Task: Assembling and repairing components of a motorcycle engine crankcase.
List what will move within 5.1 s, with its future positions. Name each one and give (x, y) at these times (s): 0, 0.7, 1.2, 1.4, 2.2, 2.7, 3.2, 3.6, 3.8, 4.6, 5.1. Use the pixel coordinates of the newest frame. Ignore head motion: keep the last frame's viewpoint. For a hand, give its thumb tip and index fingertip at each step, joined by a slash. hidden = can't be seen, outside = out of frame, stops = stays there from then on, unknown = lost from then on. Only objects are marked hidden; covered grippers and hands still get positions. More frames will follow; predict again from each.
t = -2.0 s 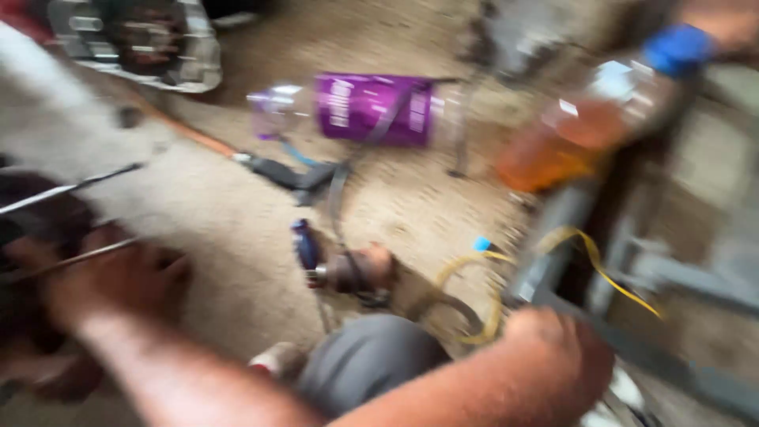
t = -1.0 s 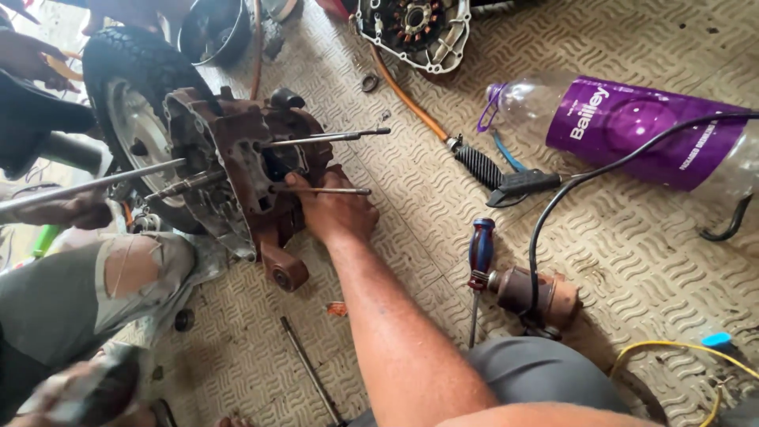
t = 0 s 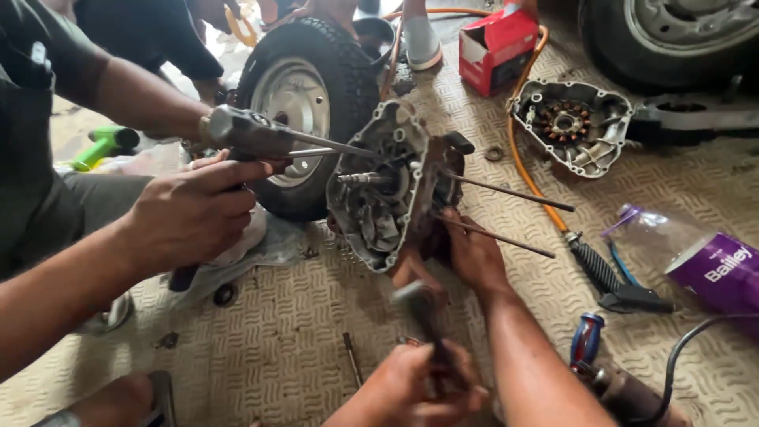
rust-brown engine crankcase with long studs: (397, 190) (398, 183) (391, 184) (390, 184) (391, 174) (392, 176) (392, 172) (392, 170) (393, 170) (395, 168) (386, 185)
black-handled knife: (429, 326) (300, 300) (324, 282) (313, 291) (396, 236) (384, 236) (389, 222) (391, 226) (390, 227) (387, 248) (274, 345)
left hand: (261, 195)/(301, 200) (362, 318)/(370, 318) (364, 316)/(357, 294) (358, 306)/(353, 288) (408, 225)/(399, 198) (400, 220)/(394, 196) (401, 205)/(394, 179) (404, 211)/(399, 186) (403, 210)/(397, 183) (401, 228)/(396, 205) (313, 326)/(318, 322)

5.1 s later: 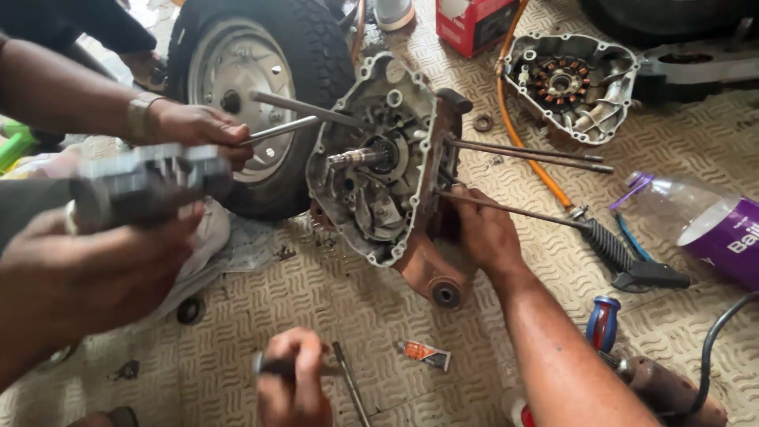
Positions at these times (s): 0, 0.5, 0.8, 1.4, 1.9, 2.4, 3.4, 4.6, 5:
rust-brown engine crankcase with long studs: (385, 166) (381, 162) (387, 159) (389, 168) (380, 171) (385, 176) (392, 177) (402, 177) (404, 158)
black-handled knife: (275, 365) (363, 248) (381, 246) (391, 252) (374, 264) (363, 293) (433, 257) (424, 243) hidden
left hand: (318, 338)/(323, 332) (375, 242)/(366, 243) (372, 242)/(368, 241) (371, 251)/(370, 243) (350, 259)/(361, 261) (357, 255)/(385, 253) (401, 244)/(391, 248) (419, 244)/(409, 259) (405, 244)/(401, 234)
right hand: (460, 190)/(461, 197) (466, 171)/(464, 184) (467, 167)/(463, 187) (461, 182)/(462, 201) (440, 202)/(468, 199) (438, 205)/(456, 208) (459, 189)/(454, 217) (461, 235)/(457, 242) (460, 224)/(437, 227)

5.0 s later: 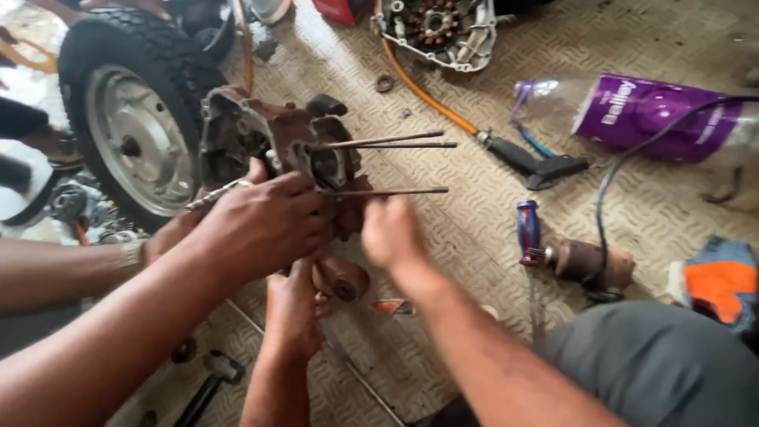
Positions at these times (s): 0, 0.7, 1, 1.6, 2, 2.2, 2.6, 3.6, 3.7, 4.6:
rust-brown engine crankcase with long studs: (285, 160) (274, 167) (288, 156) (284, 187) (286, 194) (280, 189) (294, 185) (291, 189) (291, 189) (299, 199)
black-handled knife: hidden hidden hidden (293, 331) (336, 354) (336, 354) (336, 354) (336, 354) (336, 354) (320, 359)
left hand: (313, 242)/(310, 232) (302, 251)/(314, 235) (310, 241)/(308, 225) (298, 346)/(295, 335) (277, 321)/(275, 315) (266, 278)/(280, 267) (287, 207)/(276, 224) (344, 332)/(339, 324) (339, 336)/(343, 319) (318, 375)/(313, 369)
right hand: (365, 201)/(349, 209) (337, 225)/(338, 234) (326, 233)/(334, 235) (335, 241)/(326, 244) (336, 246)/(328, 250) (330, 248)/(321, 258) (341, 250)/(329, 256) (343, 255)/(340, 266) (343, 256)/(340, 267) (358, 261)/(350, 260)

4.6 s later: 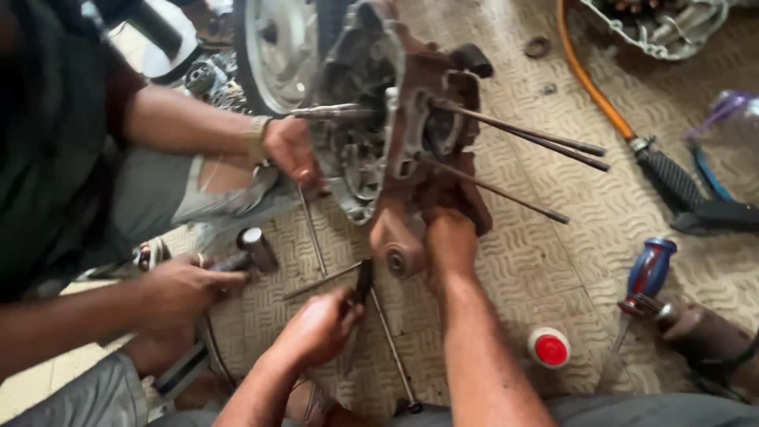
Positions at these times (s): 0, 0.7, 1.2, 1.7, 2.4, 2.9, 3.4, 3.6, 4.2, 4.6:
rust-brown engine crankcase with long studs: (397, 125) (394, 76) (382, 111) (384, 118) (390, 123) (387, 119) (384, 120) (385, 123) (380, 123) (378, 125)
black-handled knife: (362, 288) (482, 245) stops
left hand: (357, 301)/(353, 294) (334, 311)/(331, 300) (322, 263)/(331, 250) (372, 290)/(339, 278) (353, 209)/(369, 220) (360, 209)/(368, 219) (367, 207)/(375, 220) stops
right hand: (433, 210)/(424, 207) (419, 219)/(419, 224) (488, 193)/(492, 190) (459, 191)/(482, 176) (461, 188)/(489, 172) (463, 190)/(488, 172) (459, 189)/(477, 177) stops

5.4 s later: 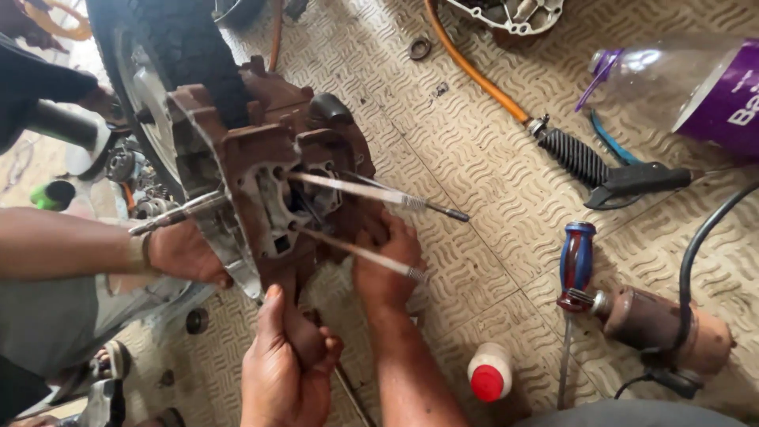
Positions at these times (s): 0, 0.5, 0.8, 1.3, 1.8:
left hand: (269, 293)/(289, 295) (274, 300)/(287, 310) (279, 299)/(292, 317) (276, 303)/(287, 308) (272, 302)/(284, 297)

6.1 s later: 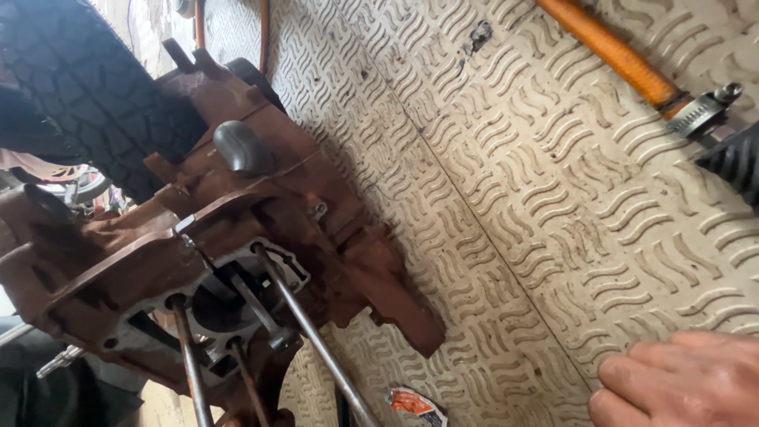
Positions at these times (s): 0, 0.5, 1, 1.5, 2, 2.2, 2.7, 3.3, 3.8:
rust-brown engine crankcase with long studs: hidden hidden (267, 243) (177, 373) (143, 400) (142, 407) (141, 411) (145, 411) (144, 406)
right hand: (633, 425)/(626, 400) (613, 411)/(667, 385) outside unknown

